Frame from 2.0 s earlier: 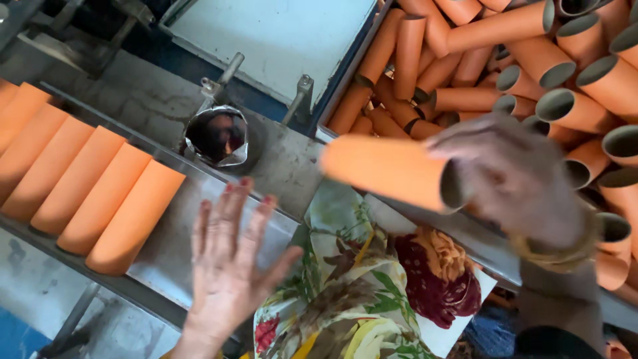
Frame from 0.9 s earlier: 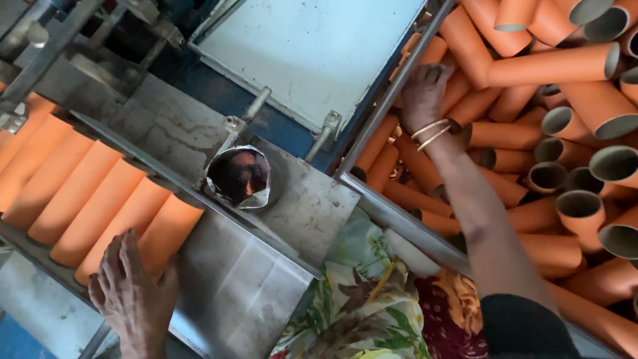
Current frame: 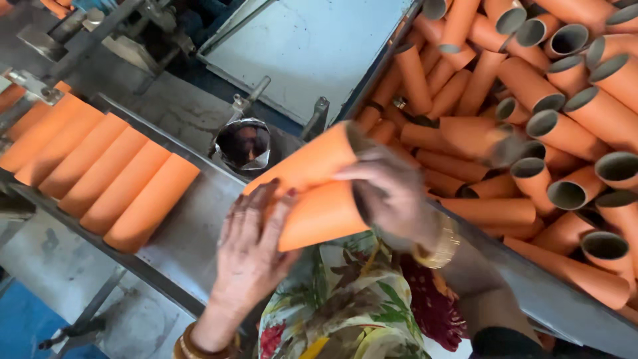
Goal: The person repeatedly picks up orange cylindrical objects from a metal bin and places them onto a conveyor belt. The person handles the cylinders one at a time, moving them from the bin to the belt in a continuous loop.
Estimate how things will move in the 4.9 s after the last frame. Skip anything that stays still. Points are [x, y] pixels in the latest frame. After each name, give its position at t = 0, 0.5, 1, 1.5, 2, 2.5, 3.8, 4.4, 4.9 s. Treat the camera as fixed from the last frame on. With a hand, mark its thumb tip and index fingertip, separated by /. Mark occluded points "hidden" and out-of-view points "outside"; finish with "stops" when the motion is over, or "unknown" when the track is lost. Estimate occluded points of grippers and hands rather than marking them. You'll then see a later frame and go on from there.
pair of orange cardboard tubes: [309, 189] [162, 219] [165, 214] [114, 177] stops
orange cardboard tube: hidden hidden hidden hidden hidden hidden [480, 131] [140, 200] [68, 202]
orange cardboard tube: hidden hidden hidden hidden hidden hidden hidden [462, 208] [406, 201]
left hand: [296, 239]/[284, 189] [164, 227]/[118, 201] [183, 228]/[151, 200] [425, 193]/[445, 140] outside [614, 117]/outside [328, 213]/[330, 148] [159, 211]/[136, 168] [272, 234]/[244, 190]
right hand: [360, 178]/[340, 171] [219, 208]/[202, 199] [412, 154]/[416, 133] outside outside outside [515, 174]/[501, 179] [477, 191]/[483, 174] [471, 173]/[464, 166]

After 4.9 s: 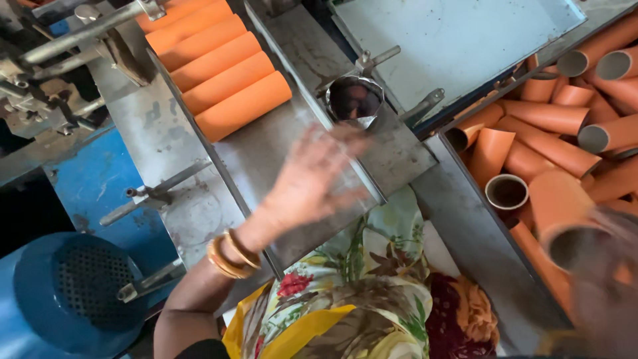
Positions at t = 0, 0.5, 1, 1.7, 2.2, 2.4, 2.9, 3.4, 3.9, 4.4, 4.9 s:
orange cardboard tube: [563, 214] [306, 141] [253, 113] [293, 83] stops
orange cardboard tube: [508, 197] [519, 197] [529, 196] [332, 122] [266, 108] [267, 116] [243, 90] stops
orange cardboard tube: hidden hidden hidden [589, 152] [550, 142] [579, 129] [343, 132] [269, 113] [265, 109] [257, 104] [250, 86]
pair of orange cardboard tubes: hidden hidden hidden hidden hidden hidden [549, 151] [549, 151] [551, 151] [444, 114] [288, 136]
left hand: [361, 194]/[363, 144] [313, 158]/[322, 109] [274, 143]/[267, 95] [313, 150]/[314, 101] [253, 131]/[245, 84] [297, 143]/[280, 84] [317, 164]/[326, 108] [254, 141]/[247, 99] [271, 133]/[245, 92] [261, 119]/[242, 92] [292, 177]/[271, 119]
right hand: [595, 224]/[592, 214] [476, 174]/[493, 143] [553, 192]/[546, 179] [508, 130]/[521, 109] [556, 147]/[582, 142] [603, 162]/[624, 169] [540, 181]/[557, 139] [566, 211]/[599, 158] [599, 170]/[593, 157] [514, 131]/[513, 127] [331, 116]/[319, 104]

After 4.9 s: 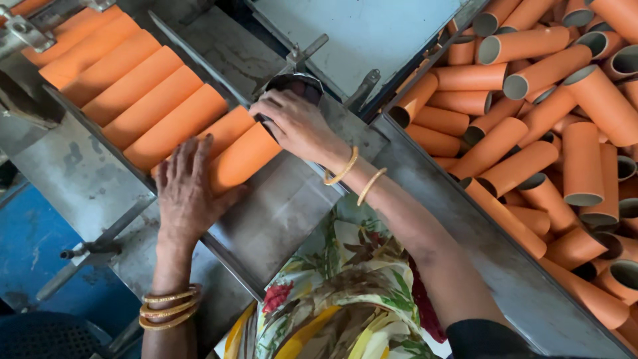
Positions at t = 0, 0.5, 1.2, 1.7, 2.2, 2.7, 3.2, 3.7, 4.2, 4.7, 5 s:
pair of orange cardboard tubes: [229, 150] [209, 137] [172, 125] [172, 125] [172, 125] [172, 125] [172, 125] [172, 125] [172, 125] hidden hidden
orange cardboard tube: hidden hidden [431, 143] [228, 153] [212, 146] [197, 140] [175, 117] stops
pair of orange cardboard tubes: hidden hidden hidden [509, 166] [496, 154] [454, 132] [226, 176] [218, 152] [216, 156] [194, 135] [163, 137]
pair of orange cardboard tubes: hidden hidden hidden [433, 127] [433, 127] [433, 127] [433, 127] [433, 127] [434, 129] [463, 92] [434, 94]
left hand: [244, 191]/[206, 135] [225, 174]/[191, 134] [322, 215]/[308, 156] [227, 187]/[200, 139] [212, 174]/[184, 144] [196, 161]/[165, 133] [245, 213]/[196, 150] [231, 191]/[198, 145] [225, 192]/[193, 150] [219, 182]/[186, 145] [206, 185]/[167, 149]
right hand: [270, 120]/[254, 111] [423, 110]/[431, 91] [491, 164]/[482, 131] [535, 131]/[560, 117] [528, 143]/[540, 143] [504, 165]/[511, 159] [254, 166]/[251, 124] [467, 122]/[482, 103] [458, 132]/[466, 122] [479, 98]/[484, 97] [495, 124]/[499, 120]

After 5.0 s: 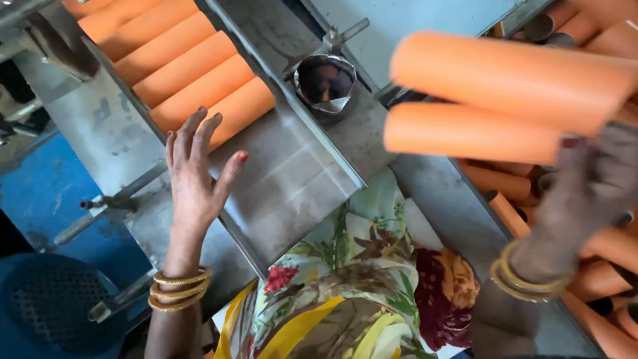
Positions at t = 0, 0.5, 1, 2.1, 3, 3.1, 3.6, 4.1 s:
pair of orange cardboard tubes: [214, 105] [230, 100] [230, 100] [230, 100] hidden hidden hidden hidden
pair of orange cardboard tubes: [498, 100] [274, 136] [275, 141] [295, 111] stops
orange cardboard tube: hidden hidden hidden [530, 141] [270, 152] [269, 151] [277, 147] [240, 106]
pair of orange cardboard tubes: hidden hidden hidden hidden [612, 94] [622, 94] [506, 104] [305, 153]
left hand: [246, 157]/[216, 117] [283, 187]/[257, 121] [274, 177]/[252, 128] [364, 204]/[368, 148] [251, 184]/[239, 140] [254, 182]/[240, 138] [260, 168]/[239, 133] [301, 212]/[280, 151]
right hand: [557, 142]/[562, 138] [290, 128]/[294, 97] [491, 126]/[507, 104] [574, 174]/[563, 137] [598, 109]/[602, 103] [629, 117]/[635, 105] [576, 139]/[575, 132] [322, 150]/[323, 129]

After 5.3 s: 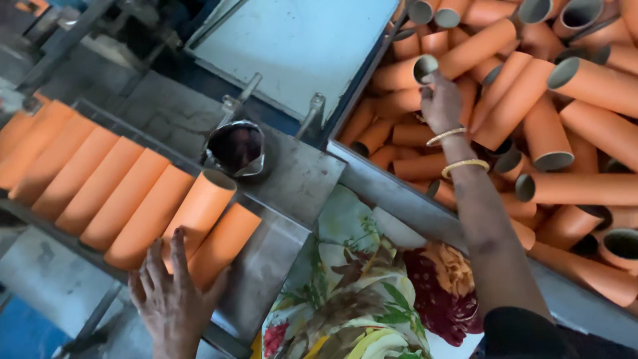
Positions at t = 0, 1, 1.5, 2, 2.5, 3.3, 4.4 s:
pair of orange cardboard tubes: [209, 231] [160, 219] [159, 223] [121, 205] stops
pair of orange cardboard tubes: [404, 85] [224, 263] [205, 266] [166, 268] [199, 245] [170, 208] [170, 208]
orange cardboard tube: hidden hidden hidden hidden hidden [456, 102] [212, 238]
left hand: [226, 269]/[175, 231] [184, 256]/[128, 212] [151, 237]/[120, 198] [185, 240]/[141, 202] [227, 274]/[182, 224] [258, 259]/[218, 211] [216, 272]/[185, 244]
right hand: [423, 87]/[426, 77] [285, 209]/[282, 205] [268, 205]/[264, 200] [225, 221]/[216, 173] [345, 126]/[343, 106] [526, 110]/[510, 94] [464, 89]/[458, 77]

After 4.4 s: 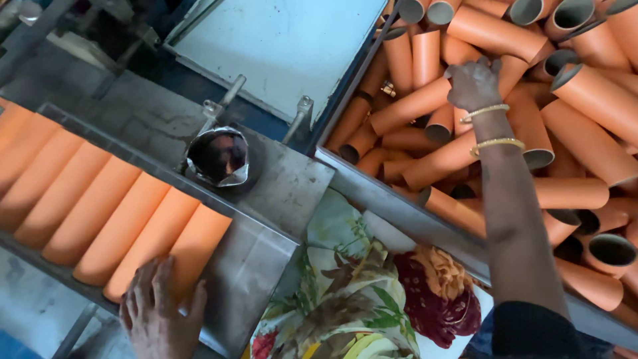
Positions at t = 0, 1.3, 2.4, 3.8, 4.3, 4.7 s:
orange cardboard tube: [196, 249] [89, 208] stops
orange cardboard tube: [414, 105] [202, 250] [173, 226] [122, 222] stops
pair of orange cardboard tubes: hidden [408, 86] [368, 142] [190, 244] [193, 241] [173, 236]
pair of orange cardboard tubes: hidden hidden hidden [416, 62] [413, 73] [403, 83]
left hand: [201, 283]/[167, 256] [201, 287]/[167, 254] [186, 274]/[142, 253] [213, 279]/[154, 239] [211, 278]/[154, 240] [205, 272]/[144, 241]
right hand: [455, 90]/[449, 78] [428, 119]/[420, 80] [428, 142]/[440, 134] [413, 70]/[414, 41] [414, 69]/[409, 39] [400, 84]/[399, 82]

